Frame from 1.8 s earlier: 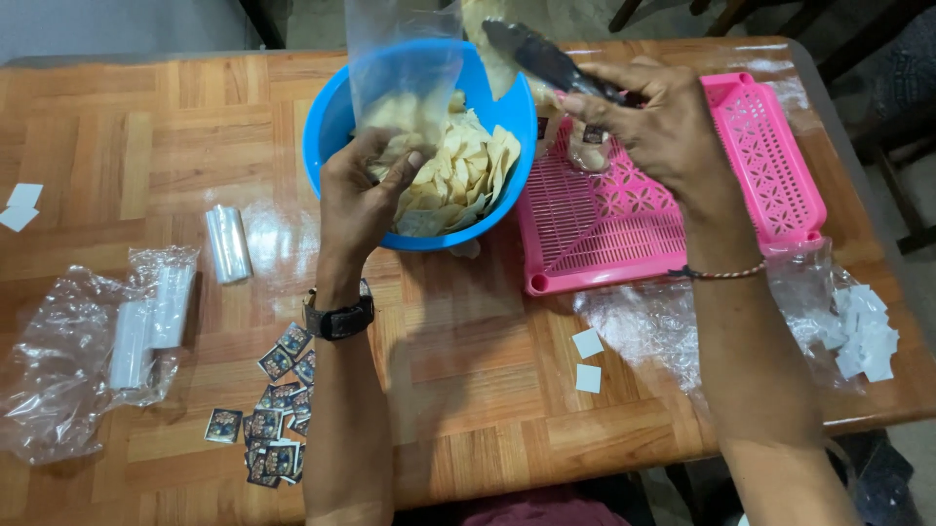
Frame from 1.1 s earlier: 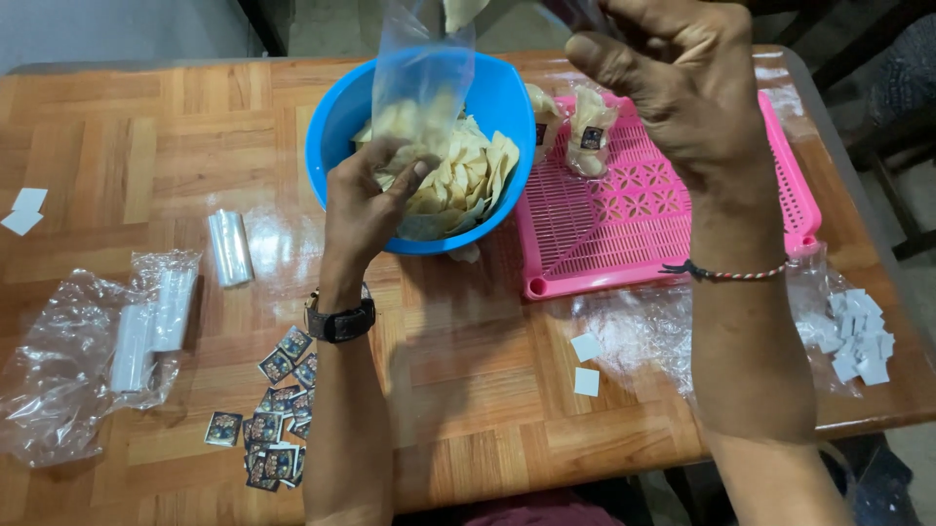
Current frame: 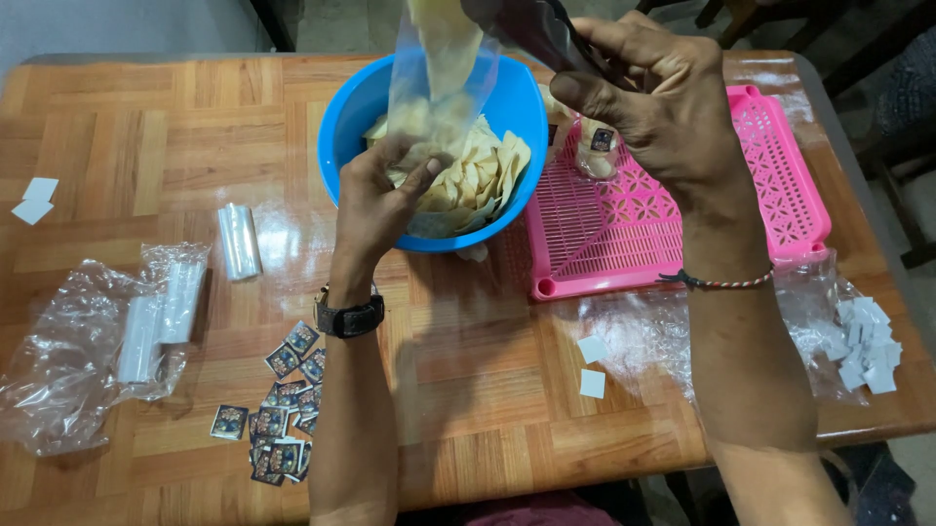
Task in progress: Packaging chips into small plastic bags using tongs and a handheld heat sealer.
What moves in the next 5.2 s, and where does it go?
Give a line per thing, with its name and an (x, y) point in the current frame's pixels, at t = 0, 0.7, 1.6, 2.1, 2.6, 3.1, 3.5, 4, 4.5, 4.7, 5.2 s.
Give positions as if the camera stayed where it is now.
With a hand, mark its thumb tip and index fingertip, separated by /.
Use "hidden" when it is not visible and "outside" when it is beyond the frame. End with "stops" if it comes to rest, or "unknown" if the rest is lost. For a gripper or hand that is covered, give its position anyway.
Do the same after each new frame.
clear plastic bag with chips: (436, 91) (416, 83) (401, 72) (404, 69) (409, 71) (408, 71) (410, 72) (412, 70) (407, 67) stops
black metal tongs: (544, 35) (567, 49) (501, 129) (504, 132) (504, 137) (503, 137) (503, 137) (504, 143) stops
tongful of pale yellow chips: (446, 44) (422, 130) hidden hidden hidden hidden hidden hidden hidden hidden hidden
left hand: (445, 158)/(445, 156) (428, 152)/(434, 136) (444, 148)/(438, 132) (454, 144)/(450, 129) (454, 146)/(450, 131) (456, 144)/(452, 131) (457, 144)/(453, 130) (460, 147)/(456, 133) (452, 142)/(448, 128) stops
right hand: (556, 88)/(565, 20) (569, 94)/(561, 73) (504, 170)/(524, 132) (500, 170)/(518, 130) (494, 173)/(512, 133) (493, 174)/(511, 132) (494, 174)/(510, 132) (495, 178)/(511, 135) stops

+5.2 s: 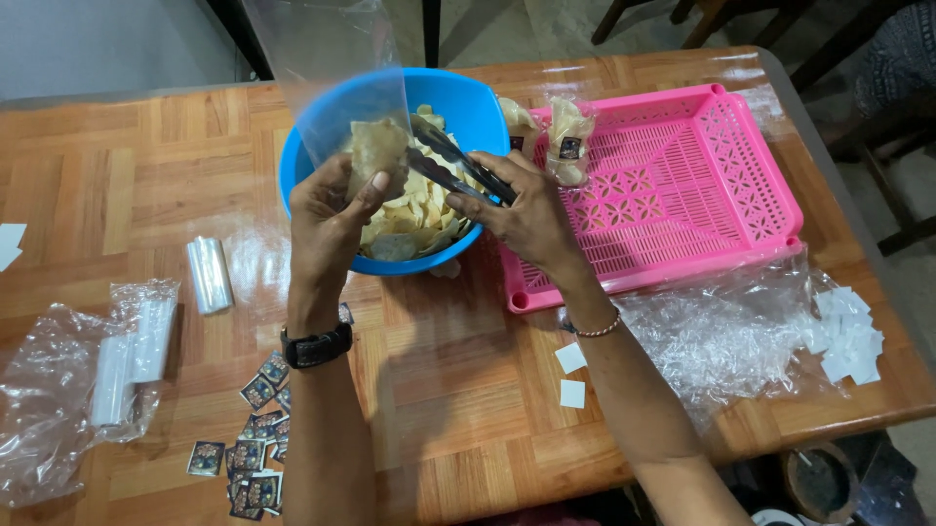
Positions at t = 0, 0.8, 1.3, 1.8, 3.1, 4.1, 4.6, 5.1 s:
black metal tongs: (459, 164) (459, 163) (460, 158) (466, 149) (467, 141) (472, 172) (488, 171) (502, 139)
right hand: (453, 201)/(467, 158) (451, 201)/(467, 157) (459, 200)/(477, 148) (470, 179)/(486, 141) (470, 177)/(491, 152) (469, 194)/(482, 143) (477, 191)/(482, 134) (498, 168)/(502, 114)

